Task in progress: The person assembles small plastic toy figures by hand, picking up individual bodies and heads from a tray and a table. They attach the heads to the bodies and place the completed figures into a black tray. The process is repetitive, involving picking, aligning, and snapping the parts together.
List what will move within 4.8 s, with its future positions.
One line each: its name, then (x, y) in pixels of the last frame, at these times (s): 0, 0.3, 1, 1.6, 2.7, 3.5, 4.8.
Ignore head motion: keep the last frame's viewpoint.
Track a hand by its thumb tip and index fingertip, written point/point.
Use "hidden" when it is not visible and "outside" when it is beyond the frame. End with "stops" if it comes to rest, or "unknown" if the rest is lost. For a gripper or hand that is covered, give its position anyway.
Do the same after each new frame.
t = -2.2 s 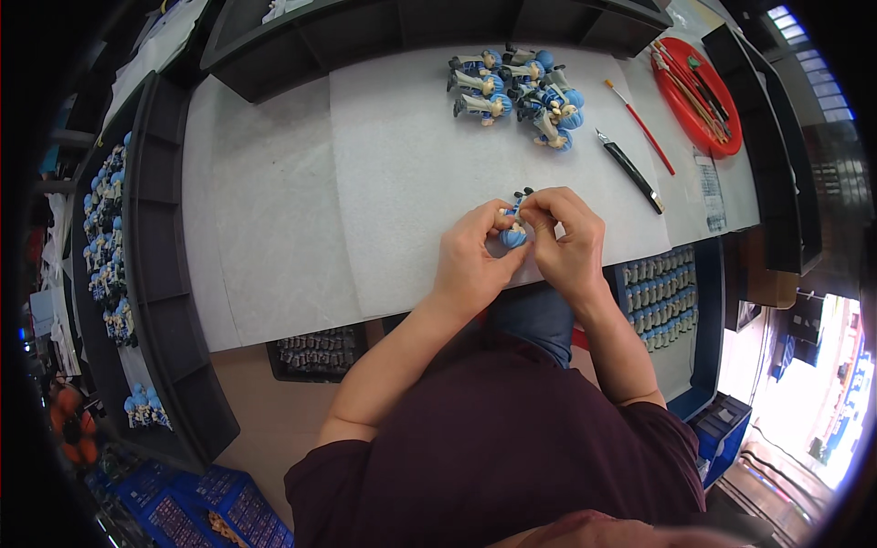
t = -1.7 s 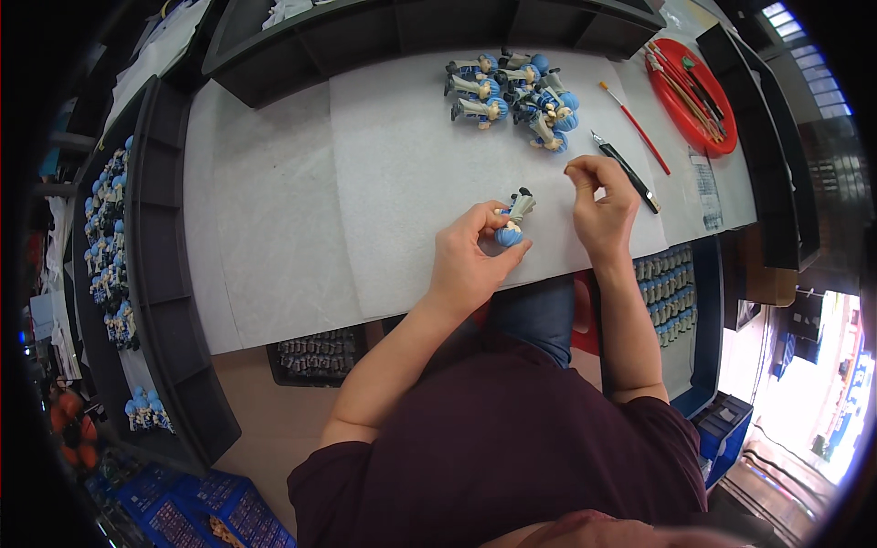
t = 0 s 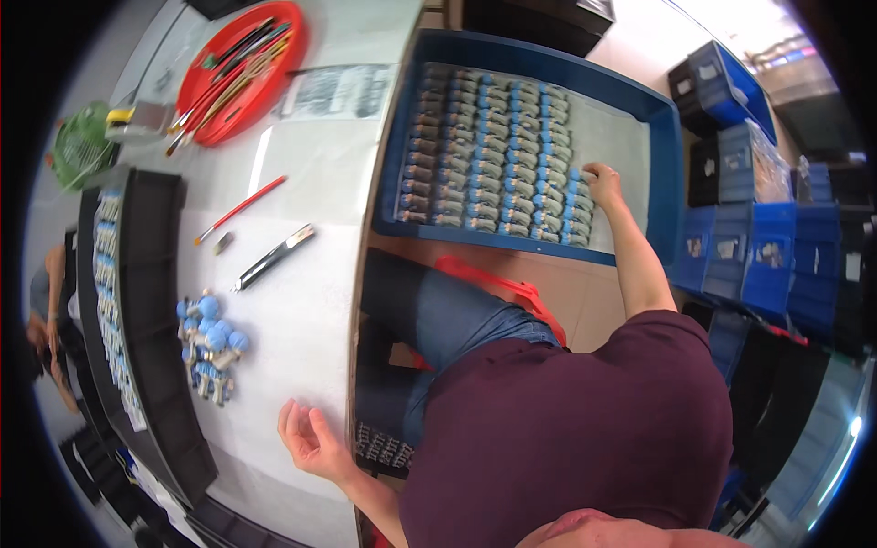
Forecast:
blue-haired toy figure: hidden hidden (206, 329) (281, 437) (277, 427) stops
left hand: (313, 411)/(296, 403) (322, 405)/(306, 399) (320, 402)/(306, 395) (268, 440)/(260, 416) (274, 442)/(256, 426) (278, 440)/(254, 423) (286, 434)/(265, 422)
right hand: (593, 179)/(589, 167) (601, 163)/(594, 146) (216, 327)/(199, 318) (257, 426)/(241, 409) (301, 418)/(269, 396) (301, 411)/(267, 395) (302, 410)/(270, 401)

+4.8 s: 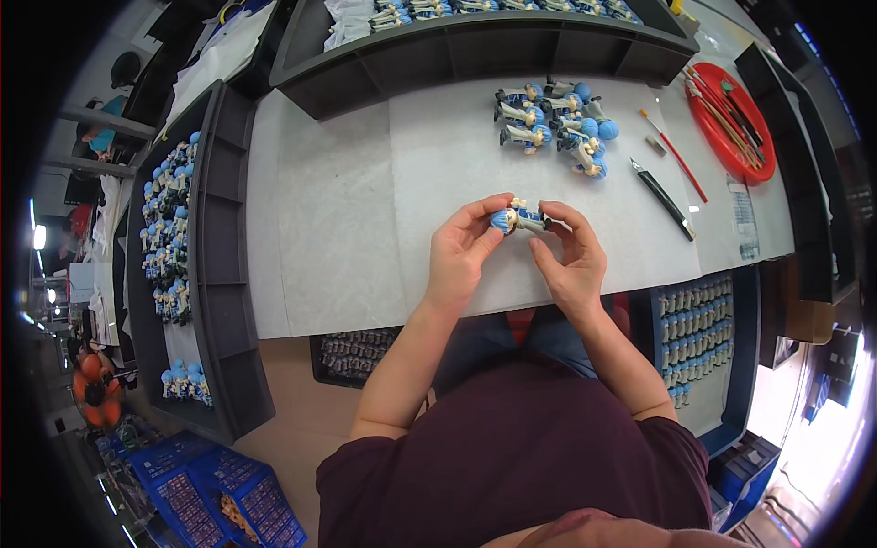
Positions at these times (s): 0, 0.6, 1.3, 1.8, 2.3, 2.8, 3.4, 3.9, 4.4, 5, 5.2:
blue-haired toy figure: (521, 219) (674, 239) (684, 390) hidden hidden hidden hidden hidden hidden hidden hidden
blue-haired toy figure: (588, 160) (588, 160) (588, 160) (588, 160) (583, 143) (513, 213) (503, 218) stops
left hand: (502, 228)/(504, 198) (472, 214)/(471, 193) (462, 209)/(461, 189) (500, 233)/(503, 215) (523, 243)/(528, 228) (487, 211)/(492, 187) (480, 206)/(486, 186) (474, 202)/(484, 185) (478, 205)/(483, 191) (475, 206)/(488, 190) (481, 212)/(489, 191)
right hand: (534, 243)/(546, 207) (672, 259)/(694, 248) (683, 394)/(689, 392) (742, 332)/(750, 326) (582, 168)/(577, 140) (519, 231)/(527, 205) (529, 228)/(520, 212) (510, 245)/(518, 213) (515, 241)/(526, 206) (529, 226)/(527, 200) (533, 223)/(529, 196)

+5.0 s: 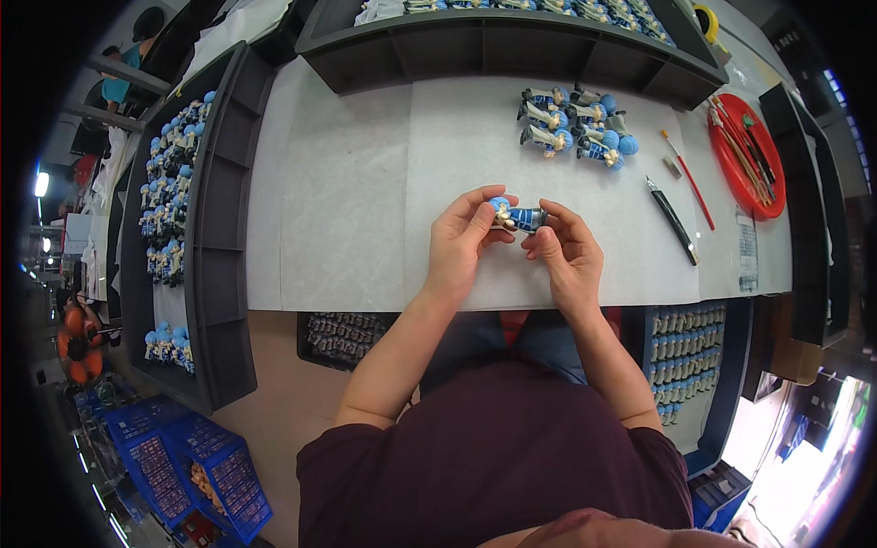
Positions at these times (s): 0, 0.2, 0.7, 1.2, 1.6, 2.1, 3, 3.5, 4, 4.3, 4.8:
blue-haired toy figure: (515, 216) (517, 217) (522, 218) (519, 218) (523, 214) (524, 213) (530, 222) (531, 227) (539, 231) stops
small red and tan sanding block: (671, 167) (671, 167) (671, 167) (671, 167) (671, 167) (671, 167) (671, 167) (671, 167) (671, 158) (591, 216) (570, 232)
left hand: (487, 202)/(502, 188) (493, 209)/(503, 189) (488, 204)/(503, 196) (491, 203)/(504, 190) (502, 221)/(496, 183) (503, 222)/(495, 182) (511, 237)/(510, 190) (525, 251)/(522, 219) (535, 257)/(528, 232) (537, 257)/(528, 232) (539, 264)/(528, 241)
right hand: (539, 230)/(539, 203) (543, 226)/(542, 199) (544, 230)/(544, 204) (536, 237)/(548, 206) (549, 234)/(564, 194) (546, 237)/(564, 193) (539, 239)/(561, 195) (585, 220)/(604, 189) (672, 164)/(672, 152) (600, 216)/(595, 202) (571, 231)/(583, 229)

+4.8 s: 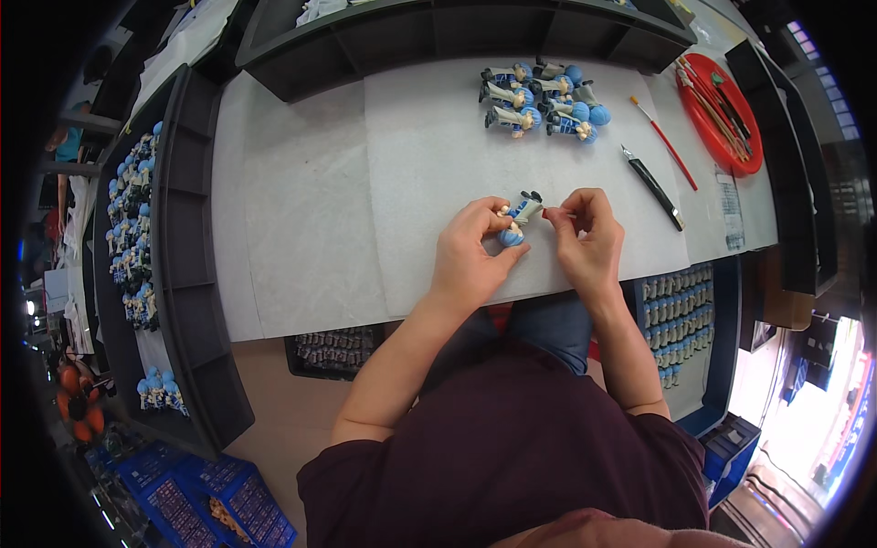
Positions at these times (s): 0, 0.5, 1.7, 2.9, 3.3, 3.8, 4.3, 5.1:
blue-haired toy figure: (518, 219) (516, 221) (724, 292) hidden hidden hidden hidden hidden
blue-haired toy figure: (513, 118) (513, 118) (513, 118) (513, 118) (513, 118) (519, 123) (486, 197) (480, 205)
small red and tan sanding block: (550, 214) (524, 218) (597, 175) stops
left hand: (521, 250)/(506, 228) (521, 250)/(505, 230) (495, 237)/(494, 212) (487, 235)/(491, 222) (516, 244)/(516, 228) (524, 245)/(526, 219) (461, 196)/(462, 167) (450, 188)/(467, 170)
right hand: (550, 213)/(563, 209) (533, 217)/(547, 215) (718, 305)/(732, 295) (694, 368)/(703, 364) (702, 238)/(710, 228) (507, 138)/(491, 107) (512, 221)/(507, 195) (504, 233)/(501, 208)

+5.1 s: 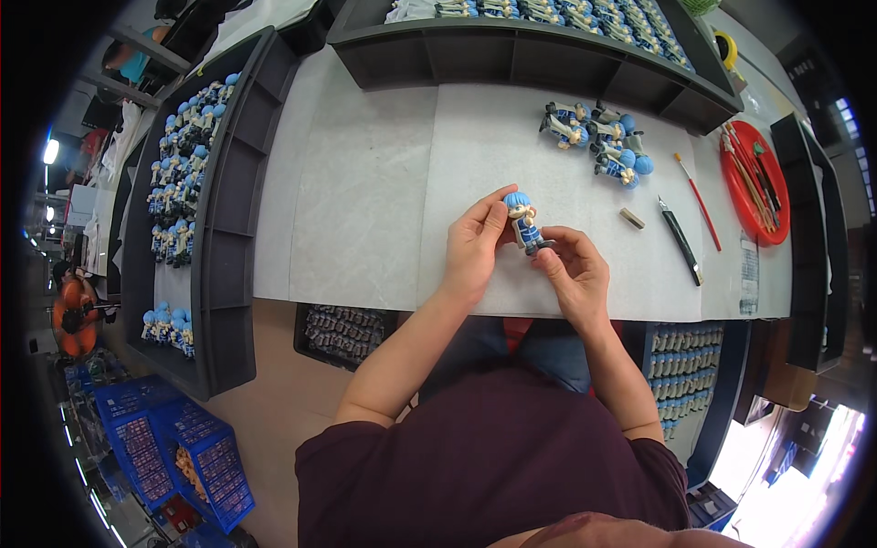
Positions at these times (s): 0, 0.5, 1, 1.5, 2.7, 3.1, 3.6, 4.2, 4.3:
blue-haired toy figure: (523, 223) (535, 229) (537, 225) (536, 224) (727, 395) (672, 427) hidden hidden hidden
left hand: (500, 202)/(518, 190) (519, 212)/(523, 195) (514, 219)/(523, 193) (518, 224)/(524, 194) (489, 215)/(495, 194) (491, 215)/(495, 193) (519, 243)/(524, 225) (470, 215)/(488, 192) (454, 187)/(471, 163)
right hand: (540, 253)/(542, 231) (541, 255)/(557, 221) (545, 252)/(565, 217) (542, 253)/(568, 215) (716, 391)/(726, 392) (671, 427)/(678, 427) (705, 415)/(712, 417) (643, 288)/(648, 267) (640, 288)/(647, 267)

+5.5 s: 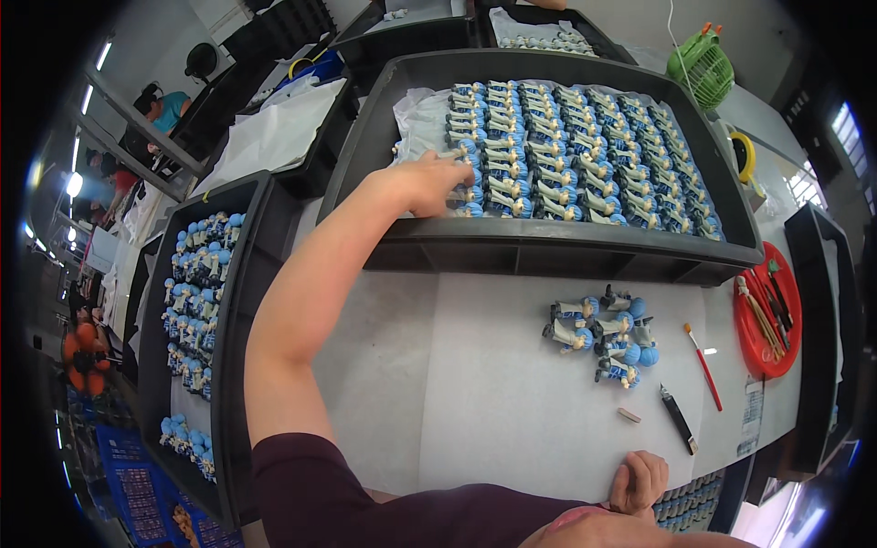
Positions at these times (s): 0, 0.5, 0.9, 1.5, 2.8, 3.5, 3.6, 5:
bunch of blue-haired toy figures: (463, 196) (465, 198) (465, 192) (452, 190) (522, 351) stops
bunch of blue-haired toy figures: (466, 137) (466, 137) (466, 137) (466, 137) (464, 152) (468, 151) (465, 151) (574, 376)
left hand: (438, 217)/(465, 183) (439, 221)/(478, 184) (441, 219)/(473, 186) (428, 207)/(458, 164) (441, 184)/(473, 119) (445, 183)/(473, 126) (442, 185)/(466, 124) (541, 230)/(572, 166)

